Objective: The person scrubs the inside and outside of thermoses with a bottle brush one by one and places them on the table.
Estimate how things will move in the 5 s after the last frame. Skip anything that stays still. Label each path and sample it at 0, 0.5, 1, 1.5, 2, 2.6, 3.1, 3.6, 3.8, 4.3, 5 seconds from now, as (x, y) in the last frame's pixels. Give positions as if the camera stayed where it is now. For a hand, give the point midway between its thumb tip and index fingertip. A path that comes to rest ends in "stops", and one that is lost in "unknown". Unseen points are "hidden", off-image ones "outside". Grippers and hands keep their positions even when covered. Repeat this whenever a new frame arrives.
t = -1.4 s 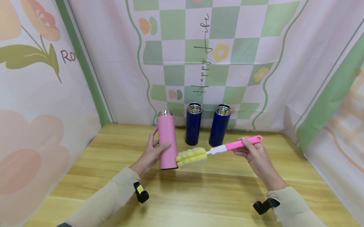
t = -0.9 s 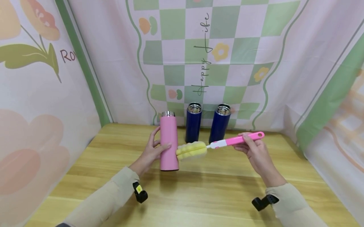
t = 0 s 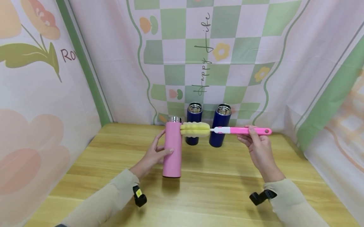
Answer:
pink thermos: (173, 148) (172, 148) (172, 148) (171, 144) (168, 141) (166, 139) (165, 141) (168, 143) (169, 143) (171, 145) (172, 146)
bottle brush with pink handle and yellow sponge: (225, 131) (224, 129) (226, 129) (223, 133) (220, 142) (221, 148) (220, 148) (220, 141) (222, 138) (223, 131) (223, 130)
left hand: (176, 139) (177, 139) (177, 140) (174, 136) (169, 132) (166, 131) (169, 133) (171, 134) (172, 135) stops
right hand: (255, 127) (254, 126) (255, 127) (251, 129) (249, 135) (250, 139) (248, 138) (249, 134) (250, 132) (253, 128) (252, 127)

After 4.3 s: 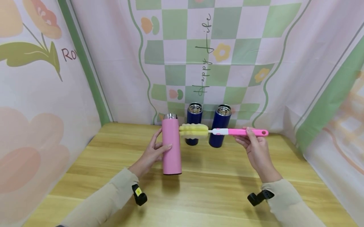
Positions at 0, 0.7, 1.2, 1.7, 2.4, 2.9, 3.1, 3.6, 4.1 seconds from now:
pink thermos: (171, 145) (172, 146) (170, 145) (170, 144) (167, 139) stops
bottle brush with pink handle and yellow sponge: (223, 132) (223, 130) (222, 134) (222, 141) (223, 149) (221, 155) (218, 155) (210, 157) (211, 157)
left hand: (174, 135) (175, 136) (174, 135) (173, 134) (169, 130) stops
right hand: (252, 128) (252, 127) (250, 130) (251, 136) (251, 141) (249, 145) (247, 145) (237, 147) (237, 147)

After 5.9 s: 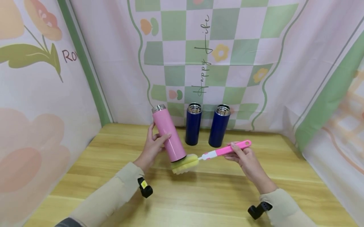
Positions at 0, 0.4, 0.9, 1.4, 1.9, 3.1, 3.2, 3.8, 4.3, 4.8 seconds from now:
pink thermos: (169, 134) (167, 133) (165, 131) (162, 128) (160, 125) stops
bottle brush with pink handle and yellow sponge: (211, 154) (214, 154) (217, 154) (224, 152) (227, 151) (229, 152) (230, 152) (233, 152) (240, 153) (245, 153)
left hand: (170, 127) (170, 127) (173, 128) (169, 126) (167, 123) (165, 122) (165, 122) (180, 129) (195, 127) (199, 123)
right hand: (237, 145) (240, 145) (242, 145) (250, 144) (253, 144) (255, 144) (256, 144) (259, 143) (265, 145) (270, 146)

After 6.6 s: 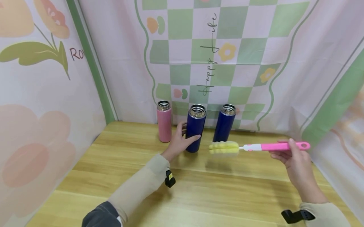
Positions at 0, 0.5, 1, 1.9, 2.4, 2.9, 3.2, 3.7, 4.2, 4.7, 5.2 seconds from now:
dark blue thermos: (195, 129) (189, 135) (184, 140) (186, 148) (187, 149) (187, 150) (189, 150) (192, 151) stops
bottle brush with pink handle and yellow sponge: (258, 148) (257, 147) (258, 144) (260, 143) (255, 142) (250, 144) (248, 143) (240, 144) (234, 144) (232, 144) (223, 146)
left hand: (201, 128) (196, 135) (190, 140) (189, 150) (190, 150) (190, 151) (192, 152) (195, 152) (196, 152) stops
right hand: (290, 142) (290, 141) (292, 137) (295, 136) (290, 137) (283, 138) (281, 137) (272, 137) (266, 136) (262, 137) (252, 140)

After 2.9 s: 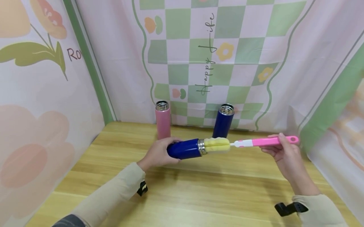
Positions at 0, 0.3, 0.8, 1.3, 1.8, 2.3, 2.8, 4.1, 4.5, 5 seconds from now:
dark blue thermos: (186, 149) (188, 149) (190, 150) (191, 150) (191, 149) (193, 150) (197, 149) (191, 150) (188, 150) (186, 151)
bottle brush with pink handle and yellow sponge: (249, 143) (247, 143) (238, 144) (233, 143) (230, 143) (222, 146) (220, 146) (227, 144) (230, 144) (232, 144)
left hand: (189, 150) (191, 151) (194, 152) (195, 151) (194, 151) (197, 152) (201, 151) (193, 151) (190, 152) (189, 153)
right hand: (281, 137) (279, 136) (270, 135) (264, 135) (261, 136) (251, 139) (236, 142) (258, 136) (261, 135) (264, 136)

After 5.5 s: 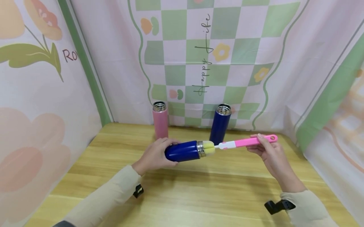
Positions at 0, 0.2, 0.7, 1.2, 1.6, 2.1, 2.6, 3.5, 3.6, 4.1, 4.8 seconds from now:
bottle brush with pink handle and yellow sponge: (231, 144) (230, 144) (227, 143) (224, 144) (222, 143) (218, 143) (212, 145) (213, 144) (212, 144) (218, 142) (226, 140)
right hand: (262, 137) (260, 136) (256, 136) (254, 136) (251, 136) (246, 136) (237, 138) (234, 136) (237, 135) (248, 133) (257, 131)

